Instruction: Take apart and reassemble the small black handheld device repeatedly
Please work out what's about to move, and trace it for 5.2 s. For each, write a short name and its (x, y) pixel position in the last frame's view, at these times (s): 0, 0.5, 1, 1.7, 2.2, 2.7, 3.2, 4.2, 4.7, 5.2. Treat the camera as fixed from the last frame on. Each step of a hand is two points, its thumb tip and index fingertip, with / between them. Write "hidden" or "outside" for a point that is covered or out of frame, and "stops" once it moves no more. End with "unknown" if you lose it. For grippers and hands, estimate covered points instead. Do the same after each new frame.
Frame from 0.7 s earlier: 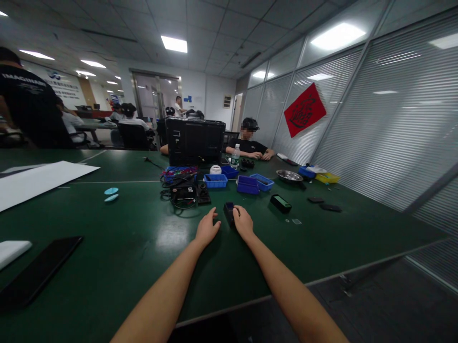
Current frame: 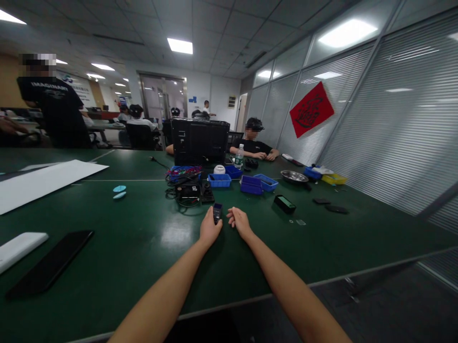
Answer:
black handheld device casing: (218, 213) (196, 218) (135, 213) (127, 211) (192, 214) (226, 210) (251, 206) (246, 199) (230, 217) (230, 224)
left hand: (219, 221)/(213, 207) (199, 225)/(190, 211) (142, 216)/(127, 209) (130, 214)/(119, 210) (195, 219)/(187, 211) (225, 214)/(224, 210) (218, 214)/(219, 213) (219, 214)/(220, 213) (215, 214)/(214, 211) (222, 218)/(223, 215)
right hand: (233, 207)/(228, 212) (229, 212)/(226, 216) (228, 215)/(225, 215) (228, 216)/(225, 216) (227, 216)/(224, 216) (226, 214)/(231, 204) (250, 210)/(256, 206) (250, 202)/(251, 200) (239, 209)/(237, 212) (256, 204)/(257, 204)

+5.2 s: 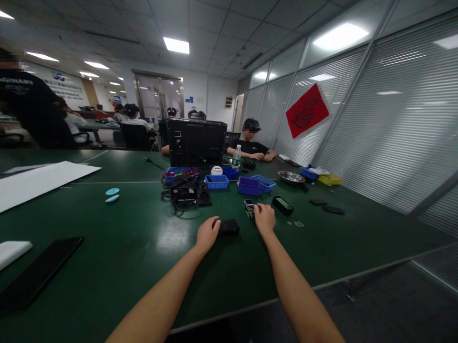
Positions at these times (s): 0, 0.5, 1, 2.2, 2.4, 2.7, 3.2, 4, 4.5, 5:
black handheld device casing: (228, 227) (228, 227) (227, 227) (219, 217) (220, 219) (222, 223) (222, 223) (222, 222) (246, 209) (242, 208)
green circuit board with small screen: (250, 207) (244, 207) (239, 211) (242, 207) (239, 201) (229, 209) (225, 216) (223, 218) (246, 206) (241, 207)
left hand: (219, 221)/(220, 218) (222, 225)/(222, 220) (223, 224)/(222, 220) (215, 223)/(211, 210) stops
right hand: (254, 206)/(255, 206) (246, 212)/(249, 209) (243, 212)/(246, 209) (243, 211)/(246, 206) (241, 209)/(243, 201) (234, 215)/(233, 206) (230, 221)/(228, 212) (229, 223)/(227, 214) (246, 209)/(251, 208) (244, 214)/(247, 208)

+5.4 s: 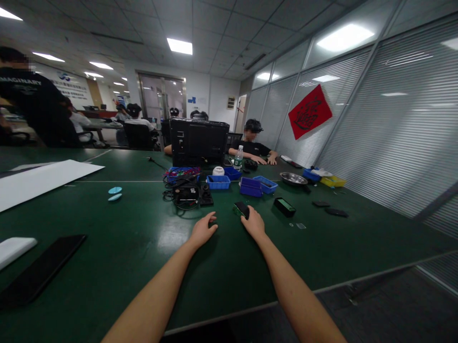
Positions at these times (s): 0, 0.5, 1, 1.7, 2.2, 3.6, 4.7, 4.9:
black handheld device casing: (243, 209) (233, 211) (232, 214) (215, 219) (192, 224) (115, 218) (213, 221) (224, 220)
left hand: (216, 227)/(215, 213) (216, 226)/(216, 213) (217, 225)/(216, 213) (216, 228)/(215, 212) (193, 234)/(191, 217) (122, 221)/(112, 221) (217, 228)/(206, 214) (228, 232)/(220, 214)
right hand: (243, 216)/(248, 206) (233, 221)/(235, 208) (238, 213)/(237, 208) (230, 213)/(228, 216) (230, 214)/(228, 216) (228, 218)/(226, 218) (230, 216)/(227, 216) (230, 214)/(231, 210)

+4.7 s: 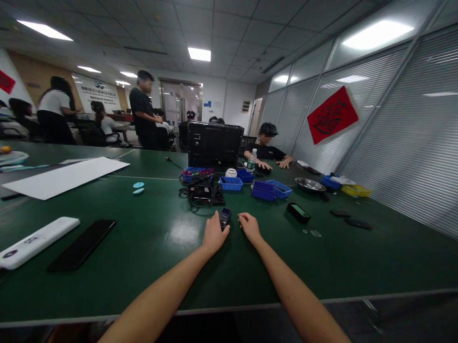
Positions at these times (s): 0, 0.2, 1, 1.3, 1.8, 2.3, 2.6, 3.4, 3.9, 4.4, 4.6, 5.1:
black handheld device casing: (225, 219) (235, 220) (260, 211) (260, 212) (273, 202) (241, 221) (241, 219) (237, 230) stops
green circuit board with small screen: hidden hidden hidden hidden (261, 210) (261, 210) (261, 210) (261, 210) (259, 210) (253, 212) (250, 215) (249, 217)
left hand: (227, 226)/(218, 212) (238, 232)/(231, 213) (231, 231)/(232, 219) (231, 231)/(233, 220) (231, 231)/(233, 221) (227, 227)/(228, 218) (224, 226)/(225, 216) (236, 229)/(231, 213) (236, 230)/(232, 217) (236, 232)/(230, 215) (236, 234)/(230, 214) (230, 236)/(228, 212)
right hand: (241, 216)/(238, 216) (241, 215)/(242, 211) (259, 216)/(265, 214) (259, 217)/(265, 214) (270, 206)/(278, 203) (249, 213)/(249, 221) (243, 220)/(242, 214) (253, 212)/(250, 216) (259, 216)/(264, 217) (254, 215)/(259, 215) (250, 218)/(254, 213) (252, 223)/(254, 215)

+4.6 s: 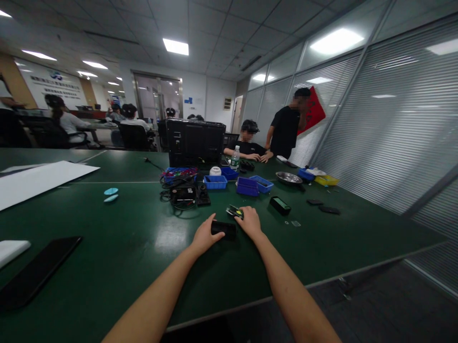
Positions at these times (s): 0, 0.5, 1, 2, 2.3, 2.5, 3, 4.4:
black handheld device casing: (223, 229) (222, 229) (221, 226) (222, 225) (221, 224) (223, 221) (243, 208) (223, 216)
green circuit board with small screen: (235, 212) (235, 215) (227, 210) (223, 219) (222, 220) (223, 218) (243, 205) hidden
left hand: (222, 234)/(215, 214) (216, 237)/(213, 212) (216, 232)/(208, 210) (215, 232)/(208, 209) (214, 231)/(208, 209) (212, 228)/(207, 210) stops
right hand: (236, 216)/(240, 210) (238, 220)/(240, 212) (234, 217)/(232, 210) (230, 224)/(227, 214) (229, 223)/(227, 214) (228, 224)/(228, 215) (243, 211)/(249, 208) (229, 214)/(226, 210)

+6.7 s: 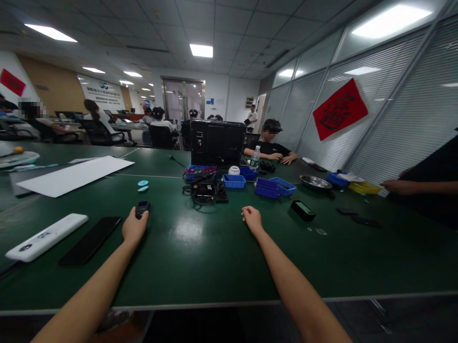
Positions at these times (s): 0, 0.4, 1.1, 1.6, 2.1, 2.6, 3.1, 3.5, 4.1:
black handheld device casing: (144, 210) (182, 216) (232, 212) (240, 210) (269, 208) (271, 211) (260, 208) stops
right hand: (245, 211)/(242, 210) (244, 211)/(241, 211) (245, 209)/(242, 208) (240, 215)/(246, 204) (266, 211)/(276, 208) (288, 206)/(283, 212) (260, 214)/(265, 208) (261, 214)/(266, 207) (260, 213)/(270, 205)

